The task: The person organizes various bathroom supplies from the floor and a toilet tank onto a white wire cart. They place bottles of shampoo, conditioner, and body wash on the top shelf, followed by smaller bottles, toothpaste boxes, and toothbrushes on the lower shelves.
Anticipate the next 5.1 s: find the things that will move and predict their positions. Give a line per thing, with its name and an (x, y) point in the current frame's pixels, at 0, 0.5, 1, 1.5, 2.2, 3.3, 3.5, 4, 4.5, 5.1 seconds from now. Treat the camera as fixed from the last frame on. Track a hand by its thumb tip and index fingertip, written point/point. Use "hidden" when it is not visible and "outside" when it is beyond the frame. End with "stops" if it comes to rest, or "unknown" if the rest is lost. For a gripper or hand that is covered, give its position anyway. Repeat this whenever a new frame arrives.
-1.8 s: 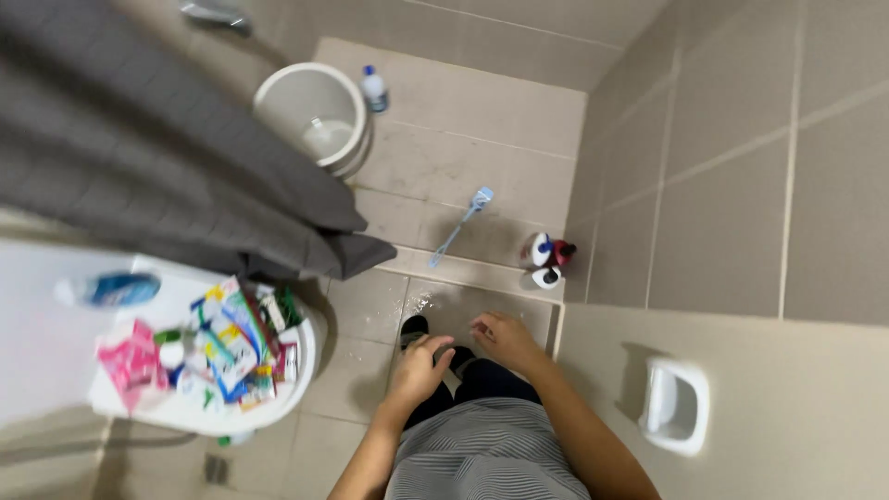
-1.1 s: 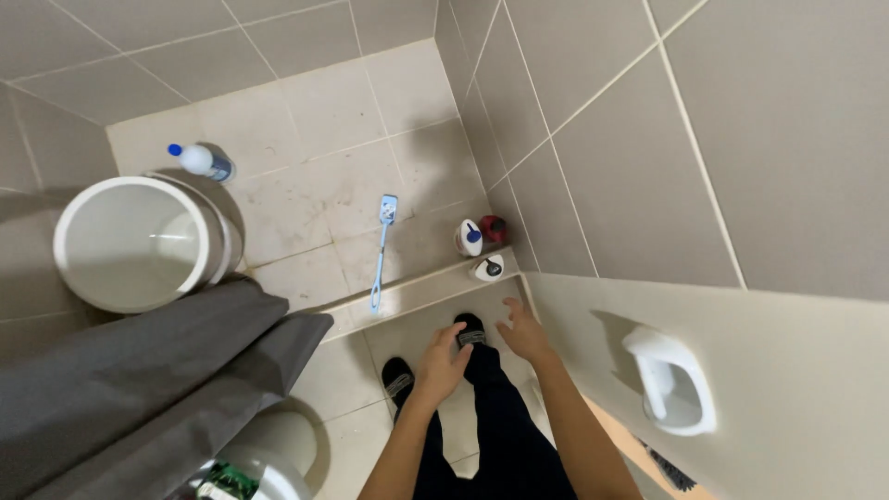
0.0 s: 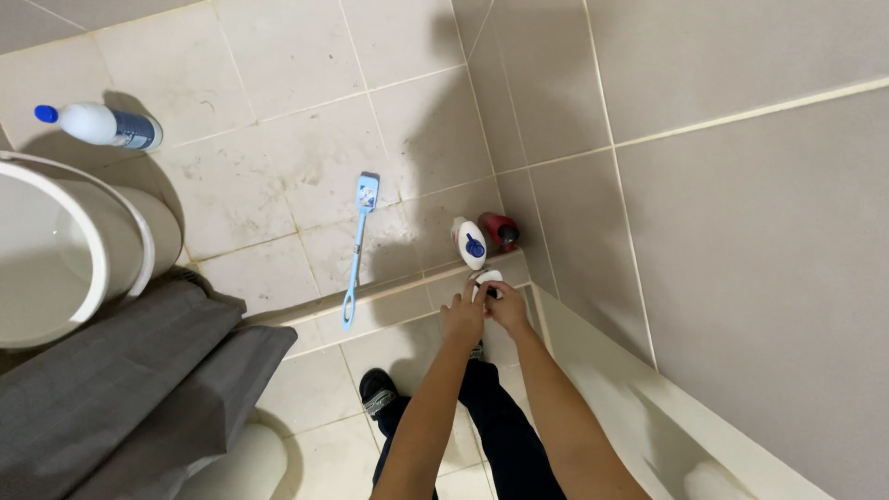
white pump bottle with black pump: (485, 283) (458, 287) (423, 286) (419, 285) (420, 291) (367, 402) (338, 487) outside outside outside
white body wash bottle with blue pump: (469, 242) (469, 242) (473, 241) (463, 262) (453, 272) (413, 351) (380, 418) outside outside outside
red pump bottle: (499, 229) (499, 229) (499, 229) (499, 229) (499, 229) (460, 321) (421, 388) outside outside outside
left hand: (483, 314)/(484, 284) (467, 314)/(470, 286) (441, 300)/(432, 294) (442, 288)/(437, 286) (453, 297)/(442, 297) (398, 401)/(395, 400) (363, 474)/(364, 472) outside outside outside
right hand: (484, 295)/(483, 284) (475, 308)/(467, 296) (480, 266)/(479, 239) (463, 276)/(462, 252) (511, 262)/(518, 263) (459, 345)/(476, 338) (419, 421)/(434, 397) outside outside outside

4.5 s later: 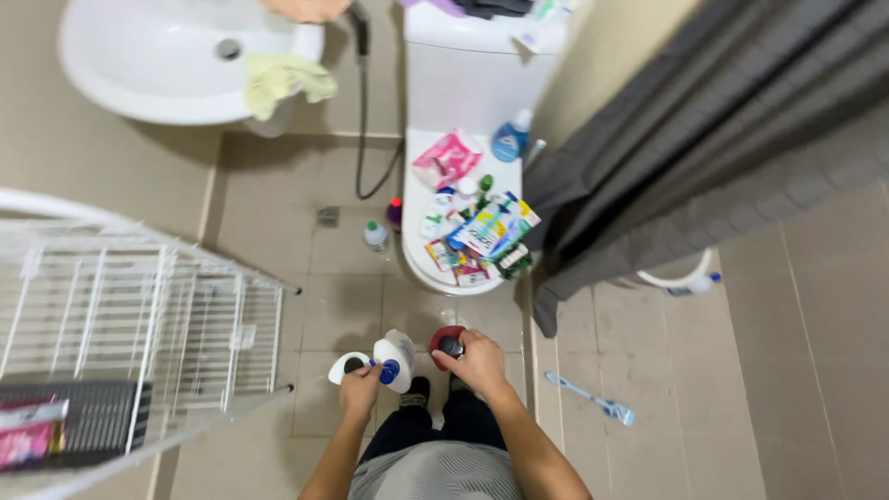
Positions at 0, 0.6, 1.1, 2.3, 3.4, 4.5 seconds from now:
white pump bottle with black pump: (349, 367) (275, 411) (241, 441) (197, 419) (210, 420) (153, 438)
white body wash bottle with blue pump: (394, 360) (318, 362) (290, 397) (214, 363) (230, 366) (1, 352)
red pump bottle: (447, 346) (357, 325) (208, 345) outside outside outside
left hand: (380, 365)/(375, 368) (296, 391)/(299, 393) (264, 414)/(272, 418) (203, 386)/(218, 387) (219, 386)/(232, 389) (168, 405)/(143, 407)
right hand: (436, 354)/(457, 345) (357, 333)/(367, 310) (219, 336)/(246, 309) outside outside outside

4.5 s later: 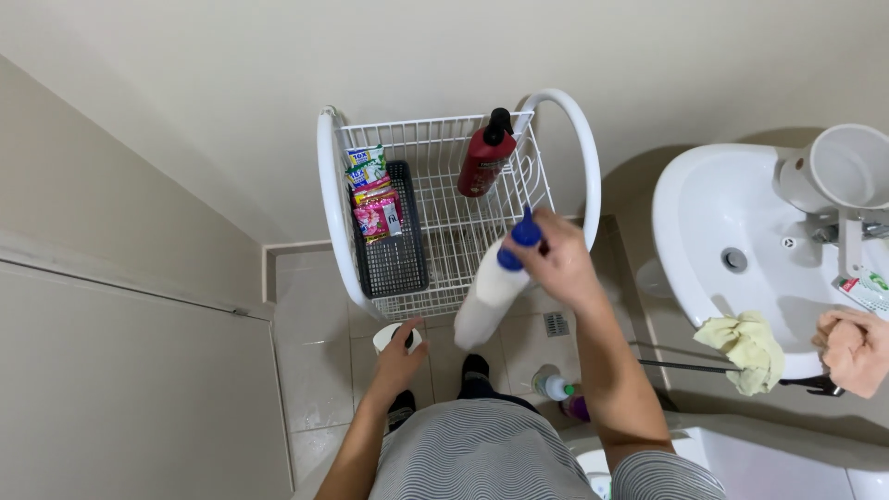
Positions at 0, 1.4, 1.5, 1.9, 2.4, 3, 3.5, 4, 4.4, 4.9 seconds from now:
white pump bottle with black pump: (396, 337) (417, 344) (416, 344) (417, 349) (415, 321) (439, 287) (467, 279) stops
white body wash bottle with blue pump: (493, 289) (438, 197) (435, 197) (441, 198) (438, 205) (447, 200) (451, 205) (453, 207) (457, 207) (459, 202)
left hand: (426, 344)/(418, 318) (429, 355)/(421, 331) (430, 355)/(422, 331) (431, 361)/(425, 338) (427, 326)/(421, 294) (455, 281)/(433, 263) (477, 261)/(455, 253) stops
right hand: (503, 250)/(507, 245) (435, 156)/(464, 139) (432, 156)/(460, 138) (442, 147)/(459, 136) (437, 155)/(455, 136) (440, 164)/(443, 137) (437, 161)/(438, 138) (439, 162)/(426, 151) (455, 165)/(451, 179) (445, 161)/(444, 148)

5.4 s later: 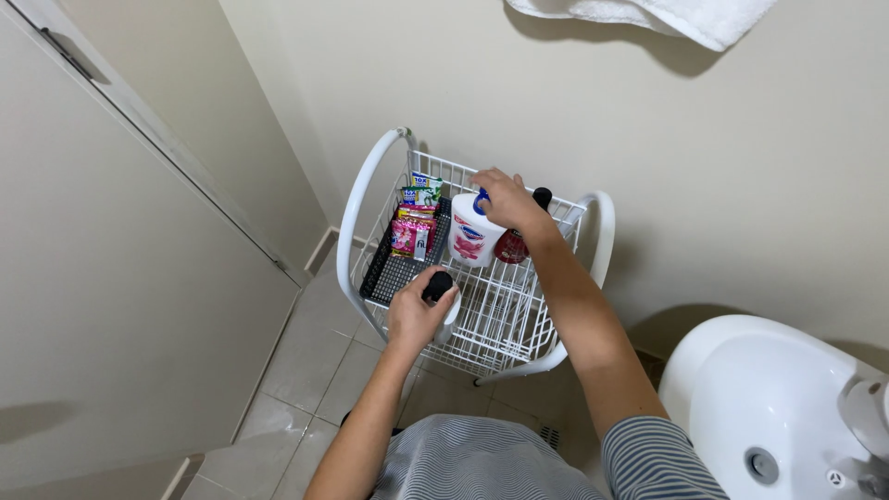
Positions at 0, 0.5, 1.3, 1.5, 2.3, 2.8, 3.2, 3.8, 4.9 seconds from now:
white pump bottle with black pump: (443, 306) (443, 304) (445, 304) (446, 302) (445, 300) (444, 299) (453, 290) (498, 282) (501, 275)
white body wash bottle with blue pump: (472, 231) (473, 234) (472, 228) (471, 228) (470, 221) (478, 207) (479, 200) stops
red pump bottle: (517, 239) (517, 239) (517, 239) (517, 239) (517, 239) (517, 239) (517, 239) (522, 227) (538, 228)
left hand: (456, 292)/(443, 272) (455, 289)/(443, 269) (463, 292)/(446, 267) (462, 288)/(446, 266) (463, 288)/(447, 263) (458, 292)/(446, 265) (464, 281)/(453, 257) (508, 275)/(491, 252) (509, 267)/(498, 245)
right hand: (481, 210)/(467, 188) (467, 207)/(477, 193) (474, 213)/(505, 187) (474, 215)/(509, 181) (473, 222)/(497, 181) (485, 214)/(500, 178) (482, 301)/(469, 264) (534, 206)/(535, 185) (558, 203)/(559, 192)

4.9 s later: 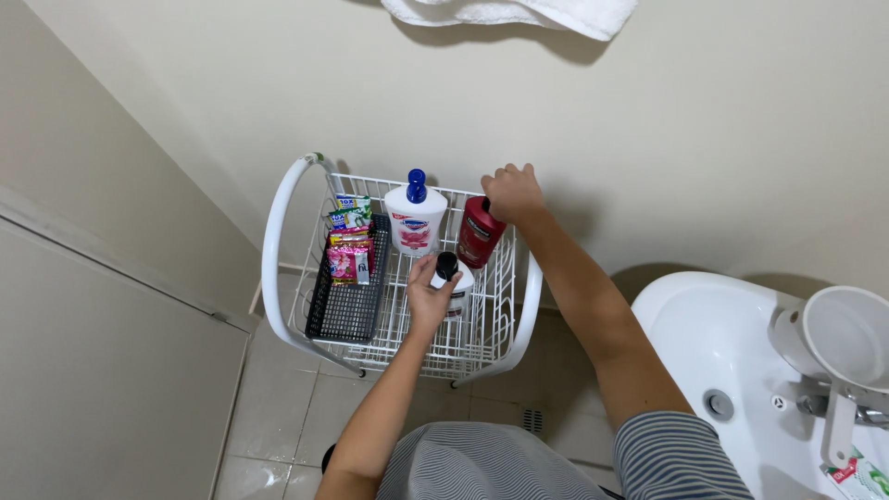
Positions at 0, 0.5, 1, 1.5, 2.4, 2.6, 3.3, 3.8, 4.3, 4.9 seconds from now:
white pump bottle with black pump: (453, 286) (459, 252) (452, 248) (450, 235) (456, 240) (456, 242) (464, 239) (465, 234) (465, 241) (498, 255)
red pump bottle: (481, 231) (486, 230) (489, 233) (489, 234) (503, 221) (503, 221) (497, 232) (498, 229) (496, 225) (491, 218)
left hand: (460, 277)/(444, 257) (466, 246)/(450, 225) (469, 263)/(432, 235) (467, 248)/(437, 222) (418, 214)/(393, 182) (412, 218)/(390, 184) (471, 257)/(439, 229) (492, 250)/(440, 208) (488, 255)/(456, 217) (515, 269)/(499, 230)
right hand: (495, 203)/(493, 192) (492, 201)/(495, 205) (498, 214)/(493, 208) (503, 202)/(502, 204) (464, 219)/(461, 214) (467, 220)/(458, 212) (508, 195)/(510, 191) (492, 204)/(514, 196) stops

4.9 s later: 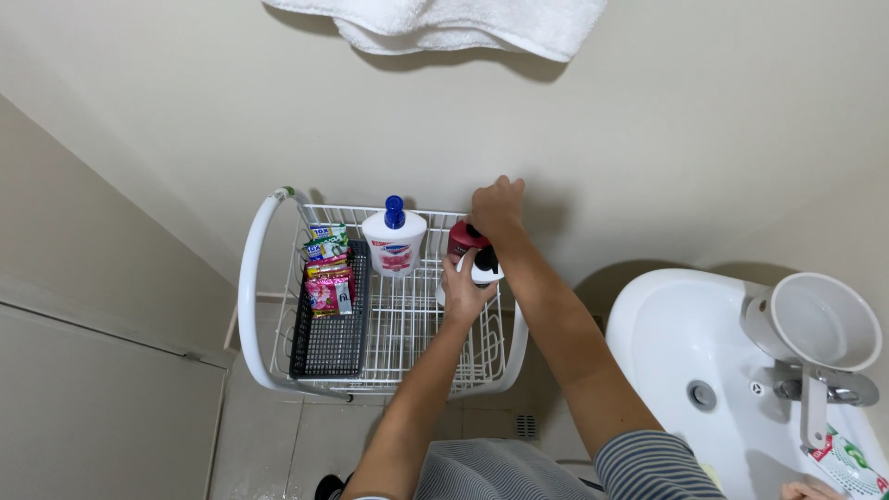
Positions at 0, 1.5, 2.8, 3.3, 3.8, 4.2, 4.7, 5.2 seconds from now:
white pump bottle with black pump: (476, 272) (477, 286) (537, 481) stops
left hand: (495, 286)/(475, 248) (457, 315)/(449, 296) outside outside outside outside outside outside
right hand: (465, 223)/(484, 215) (473, 254)/(482, 242) outside outside outside outside outside outside

